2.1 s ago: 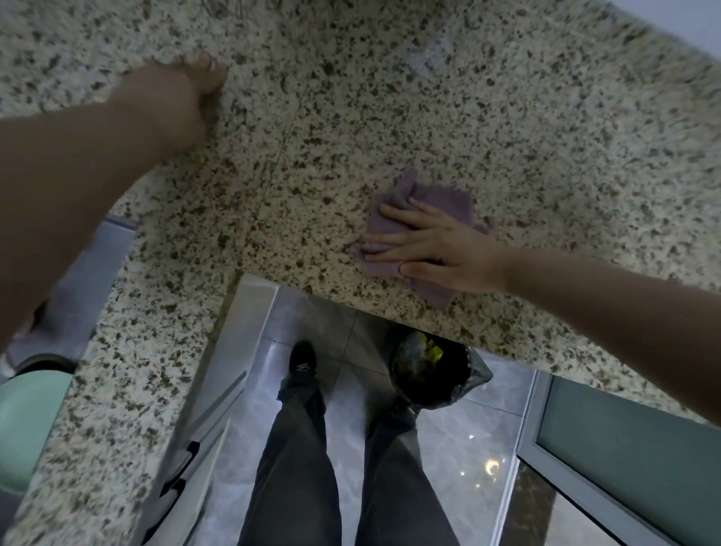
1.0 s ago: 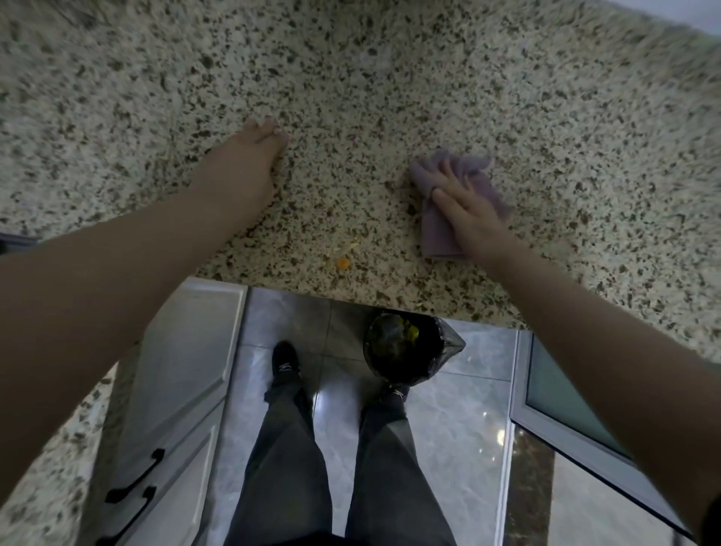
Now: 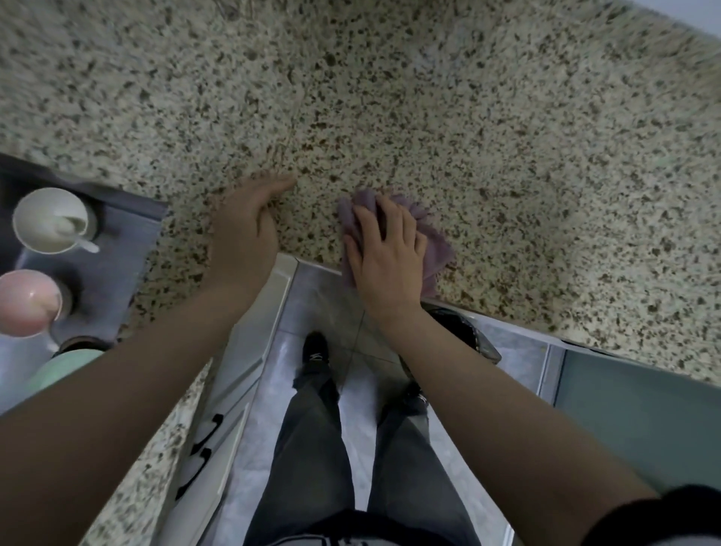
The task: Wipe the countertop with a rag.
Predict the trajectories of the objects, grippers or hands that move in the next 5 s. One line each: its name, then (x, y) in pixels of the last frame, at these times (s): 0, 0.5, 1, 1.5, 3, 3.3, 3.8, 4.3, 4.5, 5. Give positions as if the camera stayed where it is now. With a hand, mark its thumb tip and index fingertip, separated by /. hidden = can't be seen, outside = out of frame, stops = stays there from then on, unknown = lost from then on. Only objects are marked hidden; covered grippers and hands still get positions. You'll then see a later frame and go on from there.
purple rag: (394, 236) (413, 255) (513, 313) (545, 402) (477, 375) (477, 376) (466, 360) (468, 381) (468, 378) (485, 388)
left hand: (256, 207)/(287, 181) (302, 240)/(325, 221) (354, 335)/(380, 313) (469, 426)/(488, 426) (476, 371)/(461, 346) (472, 353)/(468, 370) (459, 366)/(469, 365) (461, 364)/(466, 361) (454, 359)/(444, 348) (457, 349)/(454, 363)
right hand: (353, 234)/(366, 213) (353, 237)/(366, 249) (462, 298)/(473, 314) (564, 359)/(551, 383) (478, 391)/(482, 363) (485, 393)/(485, 363) (468, 380)/(471, 357) (493, 367)/(468, 367) (481, 375)/(470, 374) (508, 392)/(493, 382)

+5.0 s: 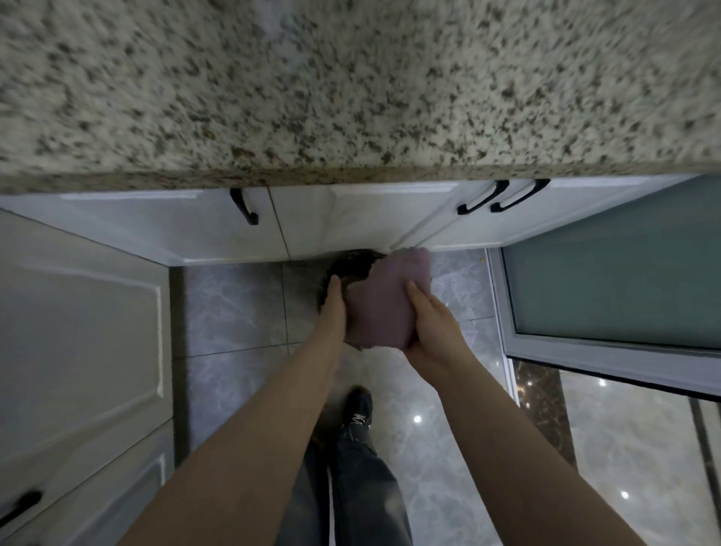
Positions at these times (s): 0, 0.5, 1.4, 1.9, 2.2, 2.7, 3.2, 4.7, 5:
purple rag: (388, 299) (389, 311) (552, 45) (522, 57) outside (407, 4) (254, 75) outside outside
left hand: (337, 267)/(354, 291) (362, 288)/(358, 270) (390, 100)/(424, 111) (357, 6)/(391, 44) outside/(344, 7) outside/(173, 6) outside outside outside
right hand: (406, 287)/(390, 285) (416, 277)/(391, 291) (585, 0)/outside (468, 55)/outside outside (357, 9)/outside (181, 77)/(194, 15) outside outside

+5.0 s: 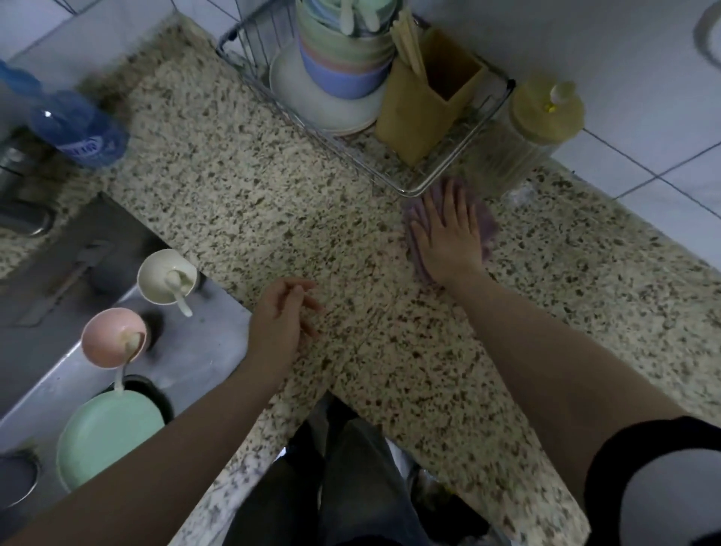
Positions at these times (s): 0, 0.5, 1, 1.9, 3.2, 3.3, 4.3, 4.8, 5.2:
purple rag: (448, 227) (355, 259) (272, 158) (170, 128) (292, 275) (314, 289) (411, 423) outside outside
left hand: (294, 285)/(312, 288) (236, 270)/(246, 255) (209, 216)/(162, 194) (211, 214)/(163, 192) (221, 329)/(227, 298) (225, 340)/(235, 312) (235, 476)/(263, 452) outside outside
right hand: (418, 219)/(432, 190) (320, 266)/(336, 233) (238, 172)/(242, 135) (138, 144)/(130, 116) (271, 319)/(255, 284) (285, 323)/(279, 285) (397, 450)/(387, 415) outside outside

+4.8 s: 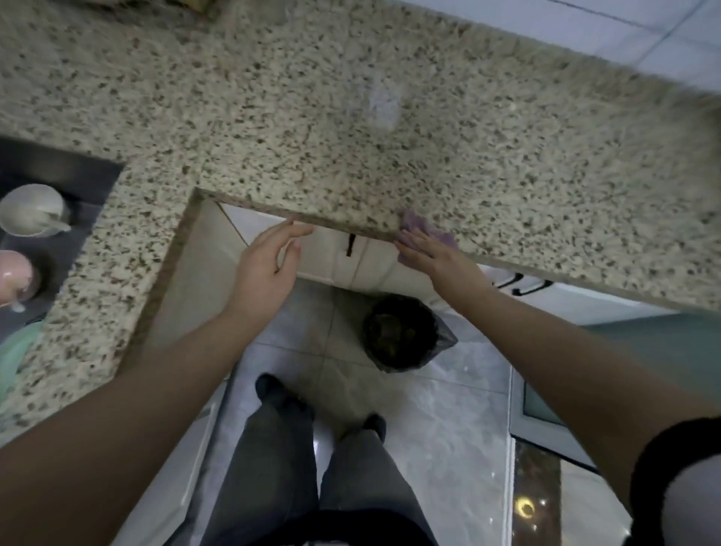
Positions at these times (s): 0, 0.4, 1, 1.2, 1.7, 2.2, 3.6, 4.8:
purple rag: (424, 240) (483, 317) (460, 329) (452, 332) (456, 327) (448, 330) (422, 316) (268, 461)
left hand: (293, 241)/(311, 231) (403, 309)/(414, 301) (448, 328)/(443, 325) (434, 327)/(431, 324) (460, 331)/(457, 311) (454, 306)/(434, 313) (419, 294)/(414, 302) (156, 497)/(143, 501)
right hand: (420, 268)/(401, 245) (489, 309)/(477, 290) (478, 316)/(451, 316) (486, 318)/(451, 316) (449, 339)/(444, 323) (449, 341)/(448, 322) (437, 304)/(425, 305) outside/(210, 438)

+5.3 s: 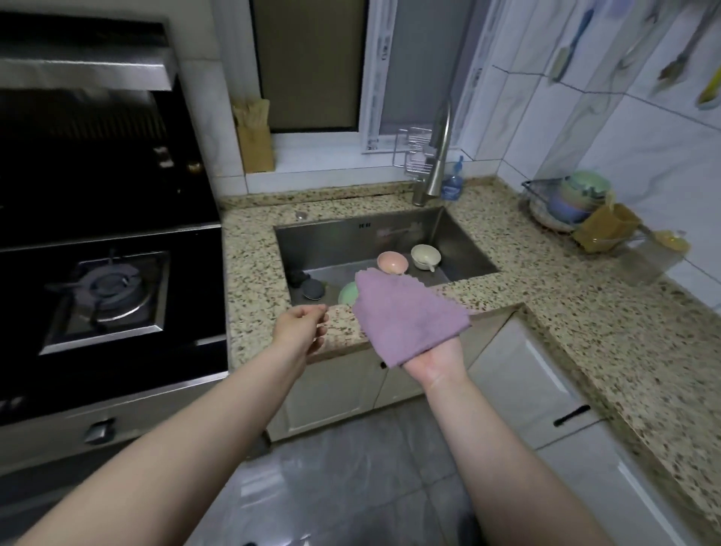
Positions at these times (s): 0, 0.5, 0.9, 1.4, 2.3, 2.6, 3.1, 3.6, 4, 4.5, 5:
purple rag: (406, 313) (310, 302) (363, 291) (488, 271) (481, 286) (438, 299) (355, 318) (270, 329) (258, 285) (261, 223) (252, 223)
left hand: (323, 306)/(327, 309) (254, 297)/(260, 297) (327, 286)/(332, 287) (437, 281)/(442, 281) (427, 277)/(437, 277) (394, 279)/(401, 279) (298, 306)/(307, 307) (235, 322)/(240, 320) (226, 284)/(234, 278) (235, 258)/(243, 250) (229, 258)/(237, 251)
right hand: (417, 296)/(406, 295) (323, 283)/(307, 279) (379, 286)/(363, 274) (504, 250)/(481, 257) (471, 284)/(474, 272) (425, 297)/(433, 282) (339, 315)/(350, 298) (243, 340)/(248, 312) (234, 295)/(245, 267) (242, 221)/(257, 206) (235, 222)/(237, 210)

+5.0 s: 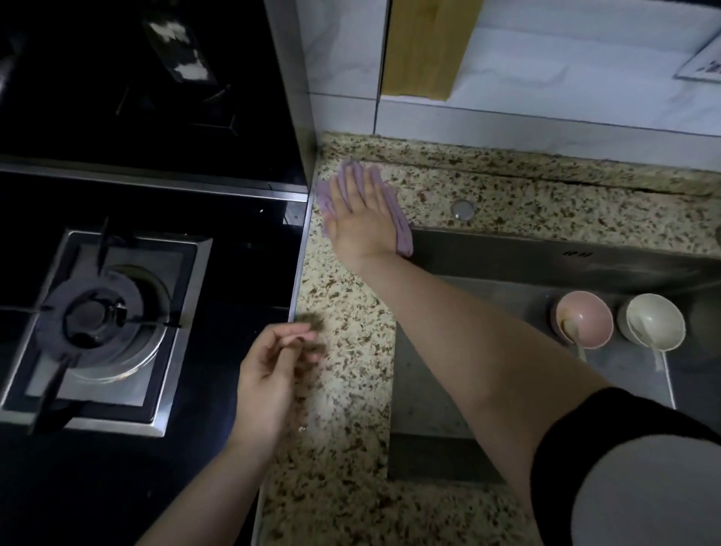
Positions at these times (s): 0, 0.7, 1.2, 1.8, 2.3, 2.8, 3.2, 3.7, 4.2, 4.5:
purple rag: (363, 209) (332, 440) (398, 517) outside outside outside outside outside outside outside
left hand: (296, 341)/(313, 331) (261, 423)/(283, 420) (338, 509)/(363, 513) outside outside outside outside outside outside outside
right hand: (332, 206)/(343, 172) (281, 459)/(293, 407) (346, 521)/(364, 467) (570, 543)/(602, 499) outside outside outside outside outside outside

